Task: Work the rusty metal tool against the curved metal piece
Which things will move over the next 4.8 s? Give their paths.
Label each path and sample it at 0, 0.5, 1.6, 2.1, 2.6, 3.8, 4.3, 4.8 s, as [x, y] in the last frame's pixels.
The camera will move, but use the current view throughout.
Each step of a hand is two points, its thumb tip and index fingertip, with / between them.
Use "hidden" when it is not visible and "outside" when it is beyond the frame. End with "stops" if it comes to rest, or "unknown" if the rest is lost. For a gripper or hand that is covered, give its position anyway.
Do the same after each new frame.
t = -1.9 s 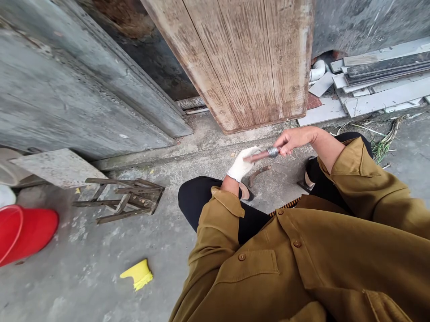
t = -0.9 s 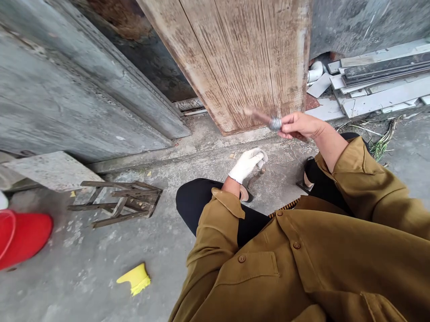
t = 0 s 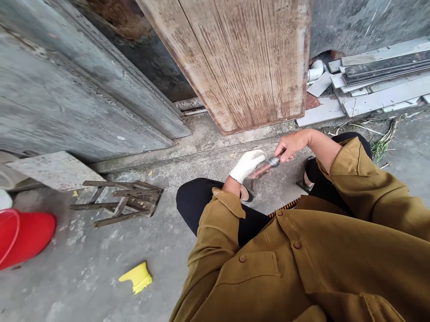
rusty metal tool with a silver wire-wrapped band: [271, 164] [271, 145] [271, 165] [270, 120] [269, 159] [269, 161] [277, 137] [261, 120]
curved rusty metal piece: [257, 174] [265, 170] [256, 170] [268, 171] [269, 177] [269, 176] [271, 176] [264, 175]
left hand: [266, 157]/[265, 160] [270, 161]/[270, 166] [257, 153]/[258, 156] [269, 159]/[269, 164] [262, 154]/[261, 158] [267, 157]/[266, 159] [273, 168]/[272, 173] [263, 136]/[265, 145]
right hand: [283, 165]/[285, 163] [279, 148]/[282, 148] [282, 165]/[283, 165] [275, 129]/[277, 131] [280, 161]/[281, 160] [280, 164]/[284, 162] [280, 142]/[286, 138] [264, 129]/[271, 132]

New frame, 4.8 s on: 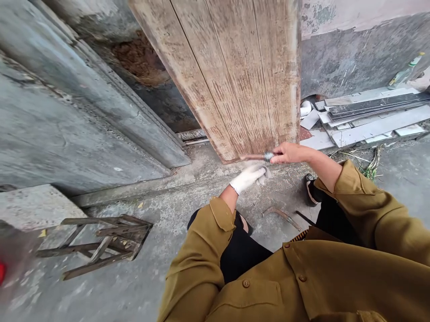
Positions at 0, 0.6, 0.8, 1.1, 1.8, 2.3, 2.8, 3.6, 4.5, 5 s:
rusty metal tool with a silver wire-wrapped band: [266, 157] [274, 194] [267, 155] [270, 158] [265, 145] [271, 180] [267, 147] [267, 158] [266, 152] [274, 165]
curved rusty metal piece: [271, 208] [270, 202] [268, 201] [270, 199] [260, 197] [268, 200] [268, 199] [266, 187] [262, 186] [269, 196]
left hand: [268, 171]/[270, 177] [267, 184]/[266, 188] [268, 178]/[270, 184] [271, 187]/[272, 192] [267, 178]/[269, 184] [261, 177]/[262, 181] [269, 180]/[271, 187] [269, 178]/[270, 185] [267, 176]/[270, 182] [271, 185]/[271, 190]
right hand: [269, 166]/[275, 166] [282, 194]/[286, 190] [269, 160]/[274, 165] [272, 163]/[279, 162] [266, 150]/[270, 159] [277, 182]/[281, 179] [269, 155]/[274, 160] [272, 167]/[281, 169] [269, 160]/[275, 164] [278, 171]/[283, 168]

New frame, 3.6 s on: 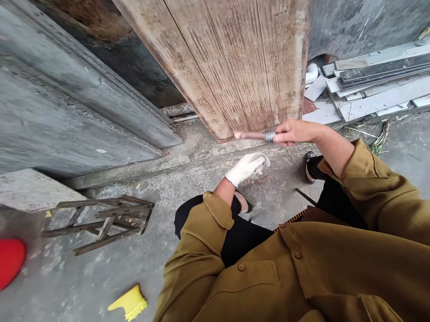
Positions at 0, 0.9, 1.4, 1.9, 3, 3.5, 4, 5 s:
rusty metal tool with a silver wire-wrapped band: [265, 136] [264, 128] [272, 144] [269, 116] [268, 142] [266, 144] [276, 140] [275, 176]
curved rusty metal piece: [263, 168] [260, 168] [267, 178] [263, 173] [264, 176] [263, 172] [265, 179] [263, 179]
left hand: [267, 158]/[268, 165] [265, 156]/[268, 162] [269, 166]/[270, 172] [268, 162]/[270, 169] [270, 168]/[271, 174] [267, 161]/[268, 167] [263, 161]/[264, 168] [266, 164]/[265, 169]
right hand: [271, 147]/[281, 148] [268, 138]/[274, 143] [277, 150]/[283, 147] [272, 126]/[276, 133] [272, 149]/[278, 145] [272, 148]/[277, 150] [279, 146]/[286, 143] [283, 176]/[289, 171]

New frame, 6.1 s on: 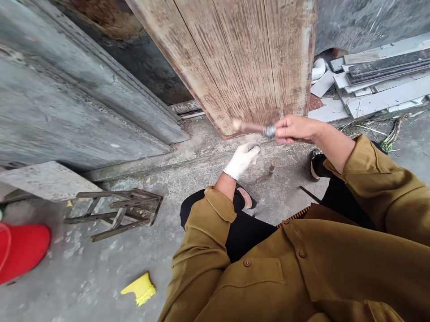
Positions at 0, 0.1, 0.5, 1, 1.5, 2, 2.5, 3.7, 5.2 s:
rusty metal tool with a silver wire-wrapped band: [266, 131] [270, 112] [282, 163] [268, 140] [276, 177] [278, 145] [270, 119] [283, 156] [281, 142]
left hand: [263, 149]/[263, 154] [266, 151]/[267, 157] [267, 160]/[267, 164] [270, 157]/[270, 162] [273, 164]/[272, 166] [270, 159]/[270, 165] [273, 160]/[273, 165] [263, 152]/[263, 158] [269, 161]/[269, 167]
right hand: [272, 139]/[278, 144] [272, 120]/[277, 129] [287, 164]/[293, 160] [272, 146]/[283, 147] [286, 176]/[291, 171] [283, 150]/[290, 147] [269, 127]/[278, 133] [287, 159]/[295, 155] [286, 148]/[293, 145]

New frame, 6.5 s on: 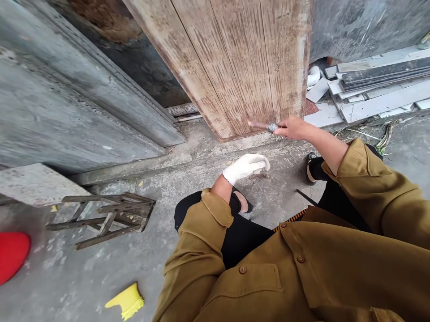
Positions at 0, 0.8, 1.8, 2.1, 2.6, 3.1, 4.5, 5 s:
rusty metal tool with a silver wire-wrapped band: [270, 127] [275, 128] [268, 122] [269, 169] [271, 132] [267, 125] [276, 173] [274, 124]
curved rusty metal piece: [265, 170] [267, 174] [262, 169] [248, 164] [265, 163] [259, 166] [259, 163] [270, 164]
left hand: [268, 165]/[268, 170] [272, 168]/[272, 173] [268, 160]/[269, 166] [252, 149]/[255, 154] [266, 161]/[269, 165] [262, 156]/[265, 161] [262, 155]/[263, 160] [271, 162]/[274, 169]
right hand: [274, 135]/[281, 138] [277, 136]/[284, 136] [272, 129]/[278, 129] [279, 170]/[284, 169] [276, 136]/[281, 137] [273, 134]/[278, 139] [288, 172]/[291, 171] [278, 131]/[283, 134]

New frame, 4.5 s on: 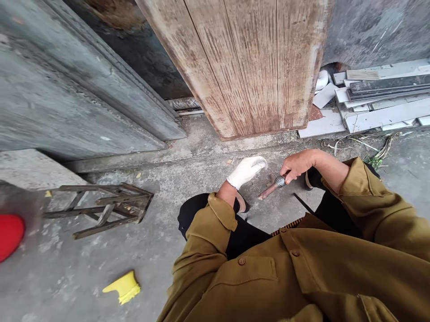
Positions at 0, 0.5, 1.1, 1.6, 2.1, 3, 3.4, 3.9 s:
rusty metal tool with a silver wire-wrapped band: [277, 183] [279, 133] [281, 122] [282, 171] [280, 129] [281, 143] [281, 141] [281, 152]
curved rusty metal piece: [261, 171] [273, 174] [270, 169] [265, 173] [273, 176] [272, 172] [269, 175] [266, 172]
left hand: [265, 164]/[266, 168] [274, 172]/[276, 179] [274, 165]/[275, 171] [268, 164]/[267, 172] [275, 173]/[275, 176] [273, 171]/[274, 177] [271, 165]/[272, 171] [269, 169]/[268, 174]
right hand: [289, 184]/[292, 182] [283, 141]/[287, 144] [284, 130]/[286, 136] [289, 172]/[295, 170] [283, 137]/[288, 140] [285, 148]/[290, 149] [286, 150]/[290, 152] [287, 156]/[292, 156]

